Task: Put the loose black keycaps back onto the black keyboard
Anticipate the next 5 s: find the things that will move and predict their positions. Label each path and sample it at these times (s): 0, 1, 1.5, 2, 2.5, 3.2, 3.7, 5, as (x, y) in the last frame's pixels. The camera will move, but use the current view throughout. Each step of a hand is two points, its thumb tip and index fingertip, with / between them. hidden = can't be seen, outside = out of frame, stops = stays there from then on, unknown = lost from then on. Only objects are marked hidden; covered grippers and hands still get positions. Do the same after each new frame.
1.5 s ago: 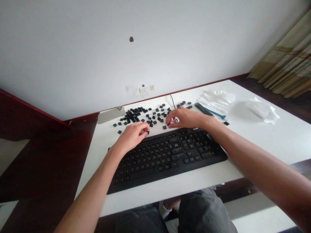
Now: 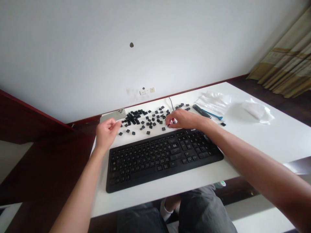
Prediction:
black keycap: (168, 126) (197, 136) (195, 139) hidden hidden hidden hidden hidden
black keycap: (148, 133) (148, 133) (148, 133) (148, 133) (148, 133) (160, 132) (194, 137) (191, 142)
right hand: (170, 125)/(167, 126) (199, 139)/(196, 136) (198, 139)/(195, 143) (198, 142)/(194, 145) (168, 134)/(166, 135) (160, 132)/(159, 131) (196, 139)/(194, 138) (195, 142)/(190, 144)

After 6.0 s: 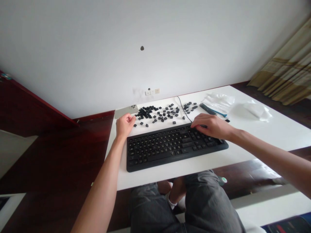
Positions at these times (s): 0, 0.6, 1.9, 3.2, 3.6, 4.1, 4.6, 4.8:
black keycap: (174, 122) (174, 122) (174, 122) (203, 123) (210, 130) (208, 130) hidden hidden
left hand: (135, 117)/(130, 123) (135, 117)/(131, 124) (150, 119)/(150, 119) (149, 119)/(150, 118) (149, 119)/(150, 117) (149, 119)/(150, 117) (152, 118)/(150, 117) (153, 118)/(152, 117)
right hand: (198, 126)/(191, 129) (185, 101)/(181, 102) (183, 106)/(181, 106) (206, 123)/(203, 123) (213, 130)/(210, 132) (210, 131)/(216, 137) (214, 133)/(208, 135) (215, 134)/(208, 134)

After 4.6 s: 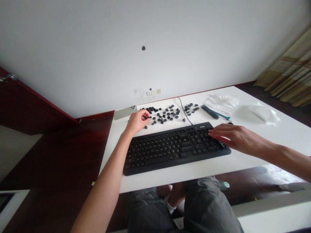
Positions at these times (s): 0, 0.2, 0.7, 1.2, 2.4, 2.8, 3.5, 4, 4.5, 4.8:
black keycap: (149, 118) (150, 118) (156, 121) (163, 122) (172, 120) stops
left hand: (150, 120)/(149, 119) (151, 120)/(150, 119) (155, 123)/(160, 109) (162, 124)/(166, 107) (151, 124)/(152, 125) (139, 117)/(141, 117) (142, 123)/(143, 122) (146, 123)/(146, 123) (143, 119)/(146, 119) (143, 120)/(146, 121)
right hand: (215, 137)/(209, 138) (216, 138)/(209, 138) (173, 120)/(168, 118) (167, 122)/(165, 123) (175, 119)/(172, 121) stops

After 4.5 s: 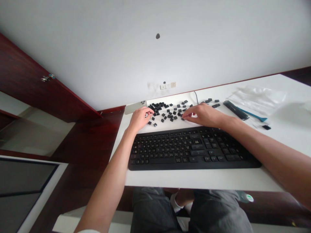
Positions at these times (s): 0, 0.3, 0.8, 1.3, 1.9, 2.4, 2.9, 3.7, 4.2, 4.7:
left hand: (151, 115)/(154, 115) (151, 116)/(155, 117) (149, 117)/(150, 118) (153, 117)/(156, 117) (155, 118)/(156, 118) (156, 121)/(155, 120) (151, 115)/(157, 111) (155, 116)/(155, 118) stops

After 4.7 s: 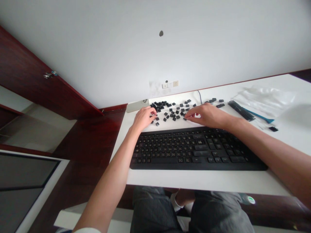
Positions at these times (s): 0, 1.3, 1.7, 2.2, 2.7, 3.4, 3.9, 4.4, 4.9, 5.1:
left hand: (156, 117)/(156, 116) (142, 110)/(144, 109) (146, 112)/(147, 111) (144, 112)/(145, 111) (145, 113)/(145, 113) (143, 111)/(148, 111) (146, 112)/(147, 112) (141, 108)/(143, 109) (138, 114)/(145, 112) (139, 115)/(146, 116)
right hand: (189, 117)/(185, 119) (189, 114)/(187, 116) (194, 109)/(192, 110) (197, 108)/(195, 109) (198, 107)/(196, 108) (196, 109)/(194, 110) (196, 110)/(193, 111) stops

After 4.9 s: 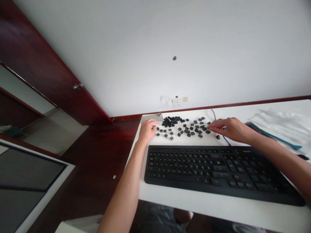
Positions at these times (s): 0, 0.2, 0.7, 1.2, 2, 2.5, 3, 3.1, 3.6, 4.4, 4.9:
left hand: (153, 126)/(160, 125) (154, 127)/(160, 129) (162, 124)/(167, 123) (158, 129)/(162, 130) (162, 127)/(163, 127) (162, 124)/(163, 124) (161, 123)/(164, 123) (161, 123)/(163, 123) (160, 124)/(160, 125) (157, 127)/(158, 128) (156, 130)/(156, 129)

